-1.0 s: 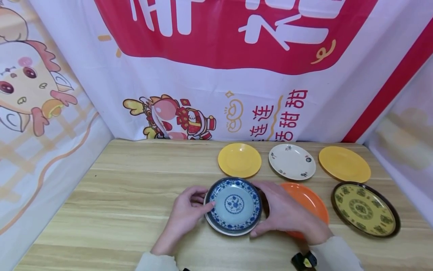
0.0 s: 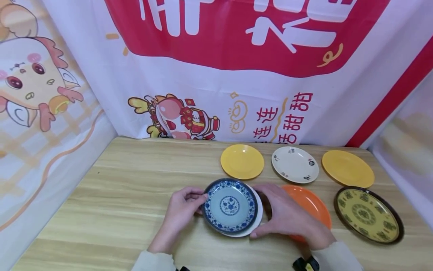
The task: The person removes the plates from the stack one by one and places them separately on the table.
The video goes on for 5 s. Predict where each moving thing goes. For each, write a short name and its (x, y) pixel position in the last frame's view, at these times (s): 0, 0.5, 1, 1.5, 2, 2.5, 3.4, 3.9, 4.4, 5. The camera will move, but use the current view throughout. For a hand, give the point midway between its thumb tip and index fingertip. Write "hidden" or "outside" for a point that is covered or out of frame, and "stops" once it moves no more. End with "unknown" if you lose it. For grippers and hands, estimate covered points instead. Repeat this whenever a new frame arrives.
blue floral patterned plate: (229, 205) (225, 203) (219, 196) (205, 180) (197, 178) (195, 173) (195, 167) (196, 163) (196, 160) (197, 160)
left hand: (204, 195) (200, 191) (193, 186) (179, 178) (172, 178) (169, 176) (172, 170) (172, 169) (174, 165) (175, 163)

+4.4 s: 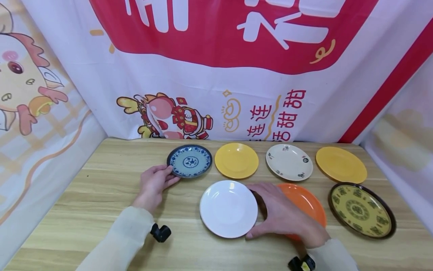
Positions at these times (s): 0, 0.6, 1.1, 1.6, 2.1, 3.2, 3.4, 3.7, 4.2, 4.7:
left hand: (167, 166) (167, 164) (167, 166) (165, 164) (170, 155) (197, 186) (200, 190) (203, 193) (204, 199) (203, 201)

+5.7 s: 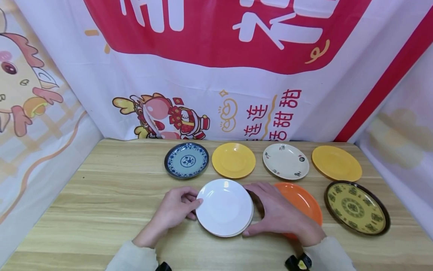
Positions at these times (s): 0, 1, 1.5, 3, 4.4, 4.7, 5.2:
plain white plate: (224, 207) (216, 202) (214, 198) (174, 205) (161, 206) (160, 209) (160, 210)
left hand: (199, 199) (191, 192) (187, 190) (149, 199) (136, 202) (135, 206) (133, 209)

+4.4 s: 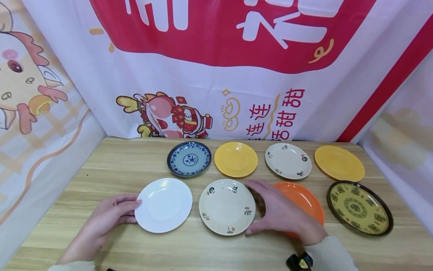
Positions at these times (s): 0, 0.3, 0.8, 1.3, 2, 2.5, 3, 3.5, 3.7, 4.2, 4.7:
left hand: (139, 201) (138, 204) (136, 207) (144, 189) (187, 182) (203, 184) (205, 189) (204, 192) (203, 191) (203, 188) (202, 187)

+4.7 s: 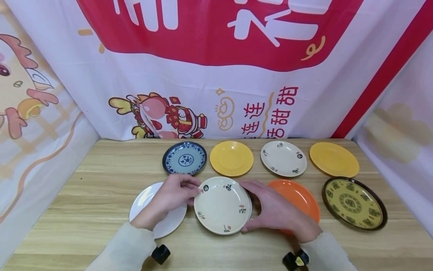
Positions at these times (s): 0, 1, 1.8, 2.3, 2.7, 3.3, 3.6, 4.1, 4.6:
cream plate with small printed motifs: (223, 205) (223, 204) (218, 202) (214, 196) (212, 193) (195, 187) (183, 183) (157, 177) (141, 173)
left hand: (197, 188) (199, 188) (193, 185) (189, 182) (185, 180) (168, 179) (156, 178) (132, 179) (118, 179)

